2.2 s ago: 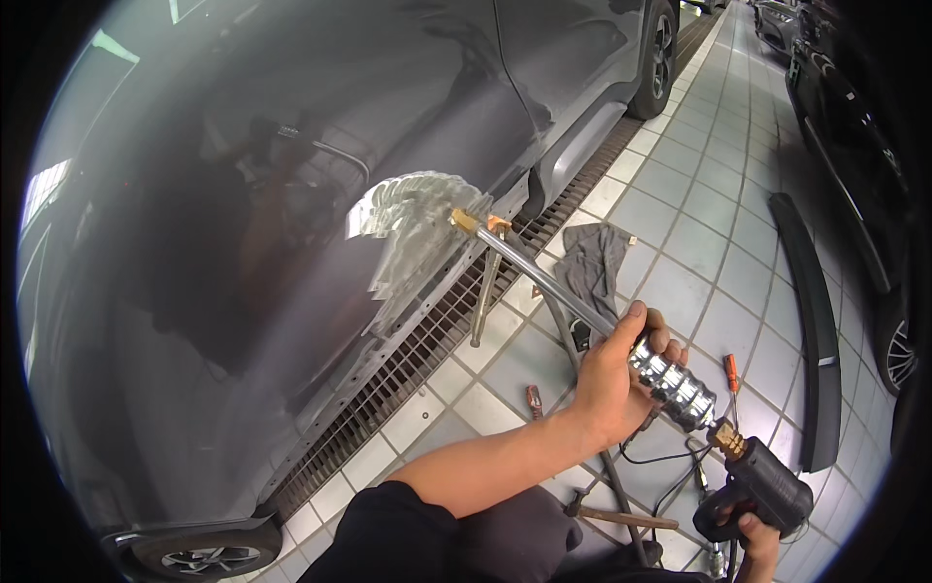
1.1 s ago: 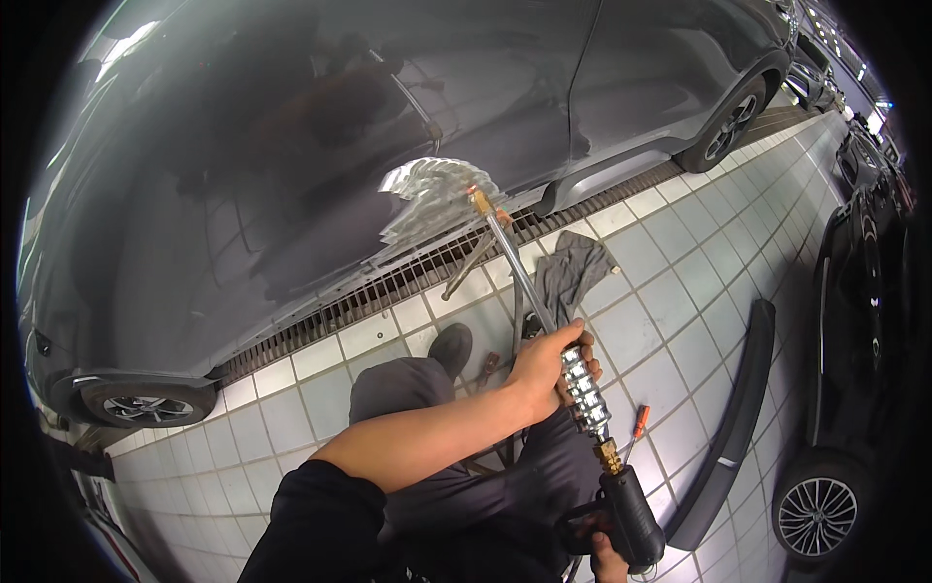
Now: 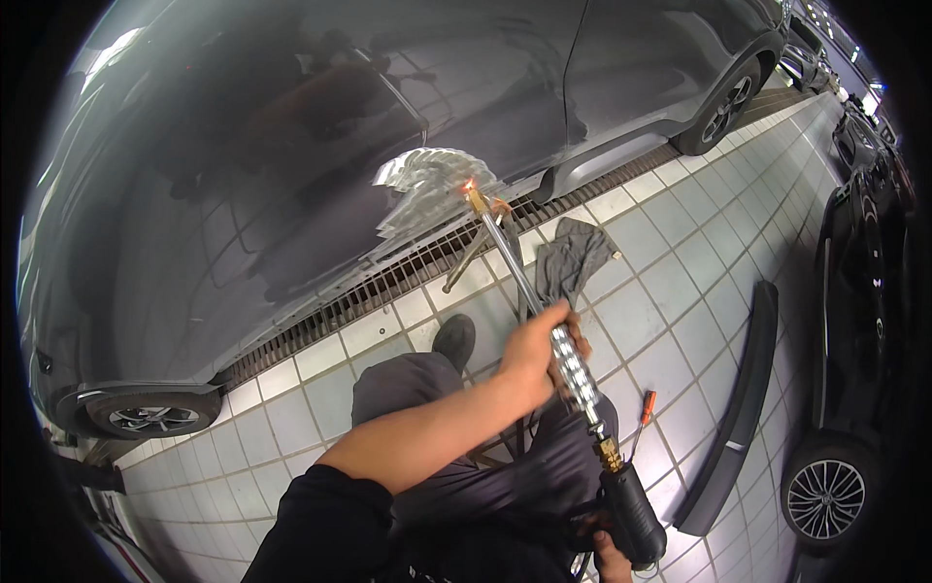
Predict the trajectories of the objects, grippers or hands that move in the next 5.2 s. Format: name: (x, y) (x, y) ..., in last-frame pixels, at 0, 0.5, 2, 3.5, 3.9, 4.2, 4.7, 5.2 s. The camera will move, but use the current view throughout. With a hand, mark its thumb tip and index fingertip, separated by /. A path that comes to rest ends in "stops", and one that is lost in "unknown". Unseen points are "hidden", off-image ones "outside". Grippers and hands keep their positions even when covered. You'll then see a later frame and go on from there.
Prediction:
slide hammer dent puller welding gun: (574, 375) (585, 394) (581, 385) (589, 392) (587, 381) (587, 379) (587, 391) (583, 386)
left hand: (563, 306)/(572, 322) (586, 351)/(592, 363) (571, 329)/(583, 343) (583, 345)/(593, 361) (579, 327)/(588, 341) (566, 301)/(577, 316) (586, 345)/(593, 358) (571, 328)/(585, 343)
right hand: (592, 531)/(583, 526) (603, 543)/(603, 527) (610, 541)/(611, 527) (618, 541)/(621, 526) stops

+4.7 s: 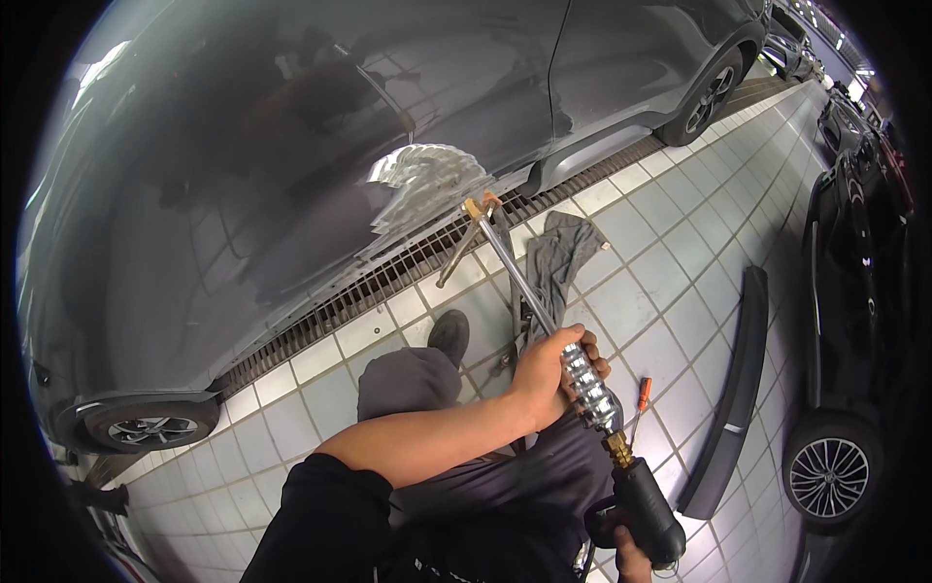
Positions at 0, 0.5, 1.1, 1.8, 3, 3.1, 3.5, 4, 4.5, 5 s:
left hand: (581, 329)/(588, 342) (565, 313)/(580, 328) (567, 313)/(578, 329) (576, 323)/(584, 337) (571, 315)/(581, 329) (570, 313)/(579, 329) (567, 316)/(576, 331) (574, 319)/(582, 334) (565, 304)/(574, 322) (578, 314)/(587, 332)

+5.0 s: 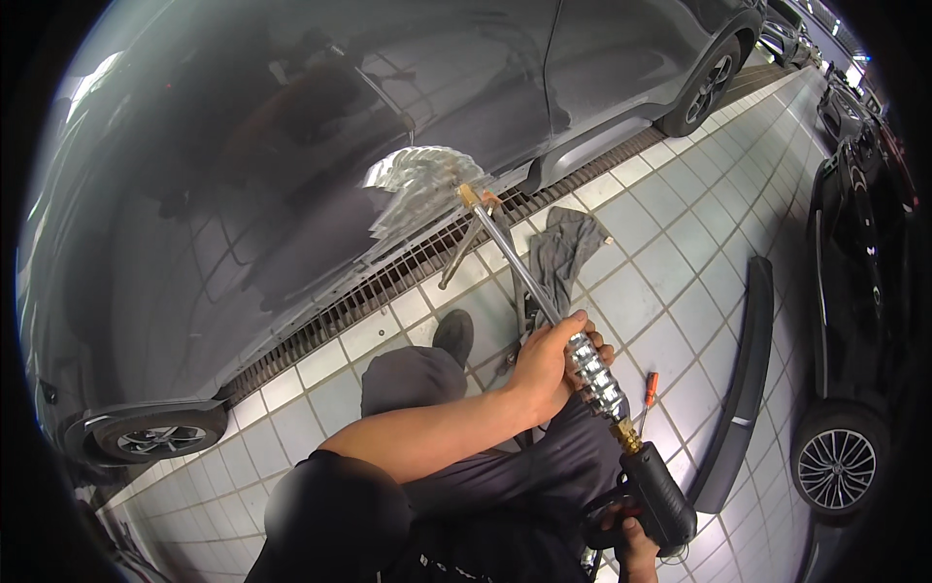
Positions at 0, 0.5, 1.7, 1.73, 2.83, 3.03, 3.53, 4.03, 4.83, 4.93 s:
slide hammer dent puller welding gun: (593, 367) (583, 362) (595, 388) (597, 389) (588, 361) (590, 357) (589, 361) (590, 365) (597, 373) (590, 364)
left hand: (580, 314)/(590, 331) (555, 286)/(567, 304) (582, 344)/(592, 360) (584, 343)/(593, 360) (573, 309)/(585, 327) (577, 306)/(589, 325) (570, 306)/(582, 322) (574, 306)/(584, 325) (584, 322)/(595, 339) (572, 307)/(585, 326)

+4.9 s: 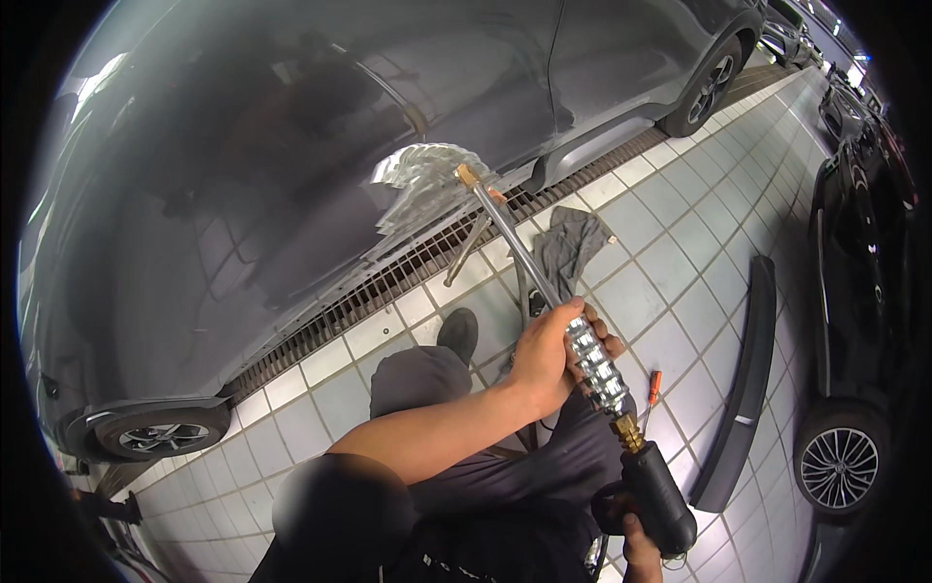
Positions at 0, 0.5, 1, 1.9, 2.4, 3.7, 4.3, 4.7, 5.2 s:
slide hammer dent puller welding gun: (594, 359) (587, 358) (594, 350) (575, 359) (583, 364) (588, 354) (587, 361) (596, 372) (585, 352)
left hand: (577, 301)/(590, 321) (559, 284)/(573, 301) (576, 291)/(592, 311) (552, 282)/(564, 300) (573, 305)/(581, 325) (572, 295)/(581, 313) (570, 301)/(579, 316) (587, 318)/(590, 335) (571, 296)/(578, 311)
right hand: (630, 520)/(627, 506) (628, 520)/(627, 503) (631, 515)/(634, 500) (636, 505)/(642, 501) (634, 505)/(642, 501) (626, 505)/(632, 491) (634, 507)/(650, 498) (639, 525)/(656, 509) (630, 520)/(635, 498)

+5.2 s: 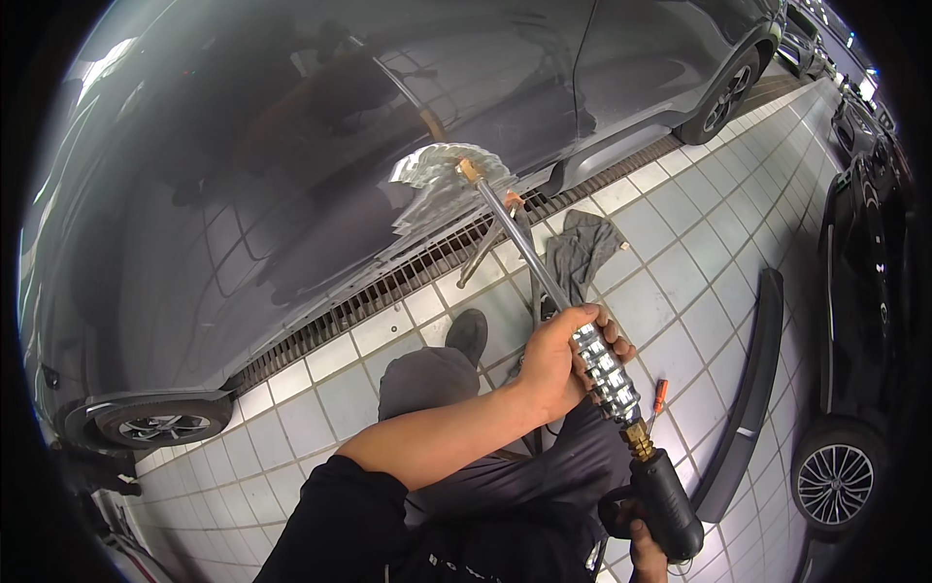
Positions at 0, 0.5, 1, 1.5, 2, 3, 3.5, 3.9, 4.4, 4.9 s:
slide hammer dent puller welding gun: (601, 363) (600, 362) (610, 366) (611, 359) (632, 397) (605, 415) (562, 435) (571, 433) (589, 407) (587, 384)
left hand: (593, 308)/(599, 324) (590, 311)/(600, 326) (598, 315)/(607, 331) (595, 295)/(604, 312) (635, 356)/(634, 365) (564, 276)/(575, 306) (490, 243)/(513, 274) (467, 246)/(482, 276) (583, 330)/(578, 373) (571, 289)/(566, 334)
right hand: (634, 530)/(640, 508) (634, 526)/(637, 501) (640, 529)/(637, 506) (645, 521)/(636, 502) (664, 542)/(651, 527) (600, 554)/(600, 546) (605, 556)/(610, 545) (607, 560)/(603, 546) (610, 555)/(603, 554) (620, 529)/(626, 519)

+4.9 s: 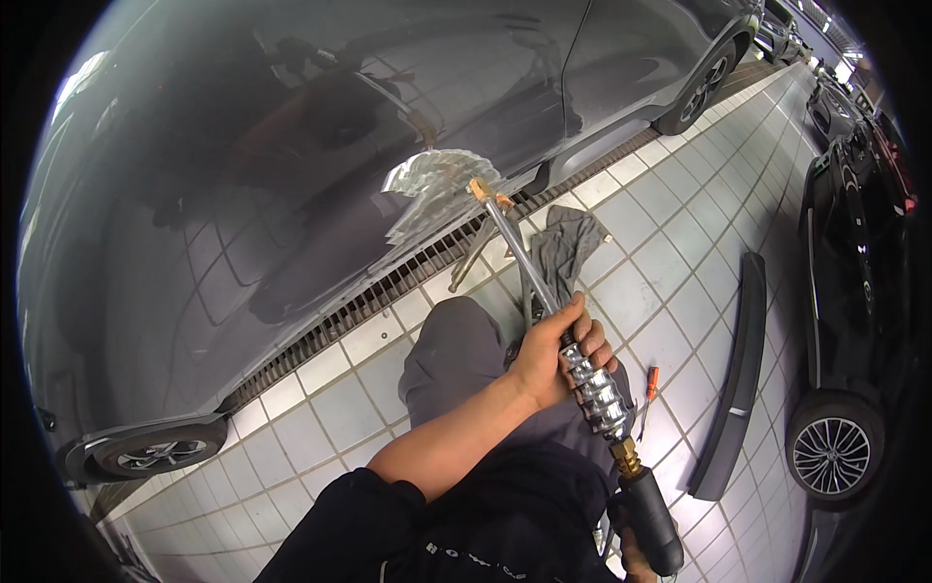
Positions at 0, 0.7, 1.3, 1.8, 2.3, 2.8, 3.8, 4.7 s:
slide hammer dent puller welding gun: (591, 382) (588, 377) (583, 372) (581, 370) (577, 376) (588, 372) (572, 378) (574, 377)
left hand: (573, 292)/(572, 337) (575, 288)/(575, 326) (572, 289)/(577, 325) (564, 274)/(570, 311) (567, 296)/(573, 325) (578, 295)/(582, 324) (553, 294)/(557, 329) (564, 294)/(560, 331)
right hand: (632, 514)/(636, 505) (632, 518)/(638, 507) (614, 516)/(619, 505) (620, 508)/(625, 501) (610, 515)/(612, 504) (622, 521)/(615, 506) (605, 519)/(607, 508) (614, 509)/(618, 505)

